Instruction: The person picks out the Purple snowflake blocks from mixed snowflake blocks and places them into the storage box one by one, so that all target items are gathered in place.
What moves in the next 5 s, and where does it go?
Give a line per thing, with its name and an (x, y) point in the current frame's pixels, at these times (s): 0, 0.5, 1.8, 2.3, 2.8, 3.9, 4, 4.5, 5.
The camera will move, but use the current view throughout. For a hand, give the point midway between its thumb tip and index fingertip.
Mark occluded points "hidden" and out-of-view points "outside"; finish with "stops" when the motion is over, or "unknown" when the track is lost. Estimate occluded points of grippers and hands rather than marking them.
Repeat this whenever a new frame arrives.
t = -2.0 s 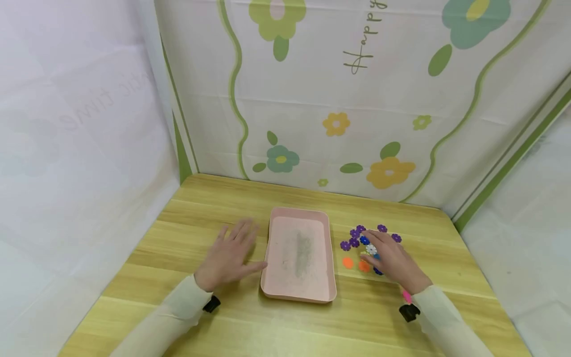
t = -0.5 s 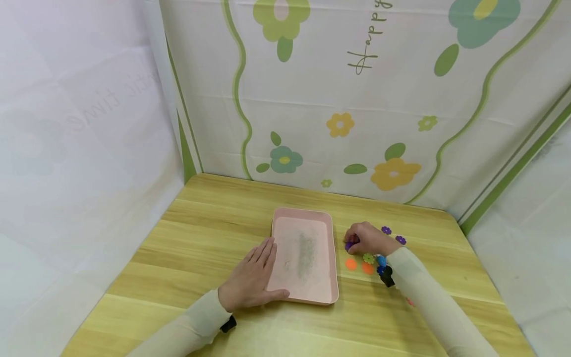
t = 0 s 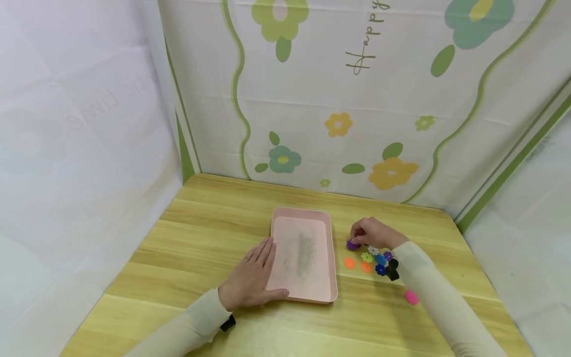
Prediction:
purple snowflake block: (352, 245) (345, 235) (285, 222) stops
right hand: (353, 244) (349, 234) (289, 222) (286, 223) (295, 221) (357, 233) (357, 234) (355, 236) (356, 240)

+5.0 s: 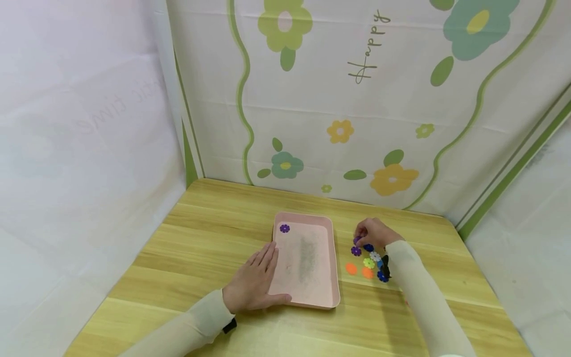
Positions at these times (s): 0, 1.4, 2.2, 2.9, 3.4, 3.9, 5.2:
purple snowflake block: (357, 239) (304, 236) (284, 240) stops
right hand: (358, 244) (309, 235) (288, 239) (306, 235) (344, 238) (359, 250) (359, 252)

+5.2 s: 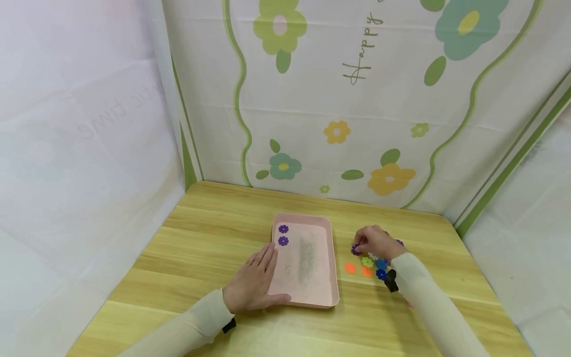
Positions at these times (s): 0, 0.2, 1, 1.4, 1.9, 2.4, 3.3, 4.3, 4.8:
purple snowflake block: (355, 249) (356, 249) (338, 243) (311, 246) (288, 250) (282, 254) stops
right hand: (357, 251) (359, 250) (341, 243) (315, 245) (290, 248) (284, 251) (291, 248) (361, 229) (364, 233)

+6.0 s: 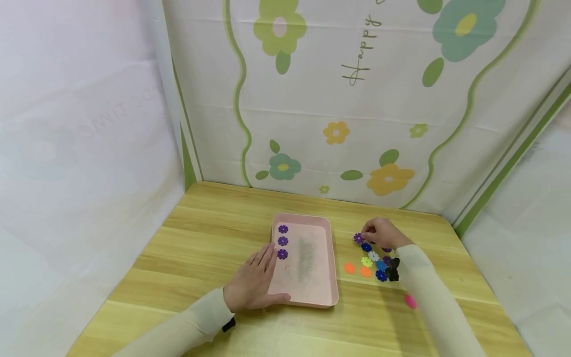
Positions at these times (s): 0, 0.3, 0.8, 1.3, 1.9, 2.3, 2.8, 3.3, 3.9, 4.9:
purple snowflake block: (359, 238) (354, 242) (333, 253) (299, 265) (282, 269) stops
right hand: (364, 239) (359, 243) (338, 253) (303, 264) (285, 267) (286, 268) (308, 253) (348, 235) (373, 237) (374, 243)

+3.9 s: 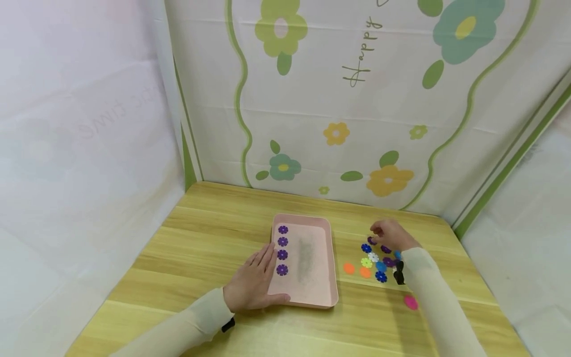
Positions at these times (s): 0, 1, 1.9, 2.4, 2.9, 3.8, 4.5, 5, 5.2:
purple snowflake block: (371, 240) (372, 241) (359, 248) (321, 260) (291, 275) (282, 288) stops
right hand: (373, 237) (374, 244) (364, 249) (326, 259) (296, 275) (286, 287) (327, 251) (370, 239) (384, 243)

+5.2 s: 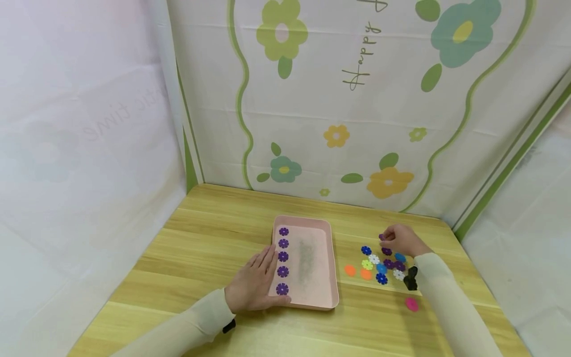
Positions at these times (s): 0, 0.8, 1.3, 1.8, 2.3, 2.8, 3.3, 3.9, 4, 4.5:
purple snowflake block: (386, 251) (386, 251) (385, 250) (383, 247) (369, 237) (337, 228) (318, 231) (314, 233) stops
right hand: (384, 244) (390, 255) (388, 255) (388, 249) (372, 237) (340, 227) (320, 230) stops

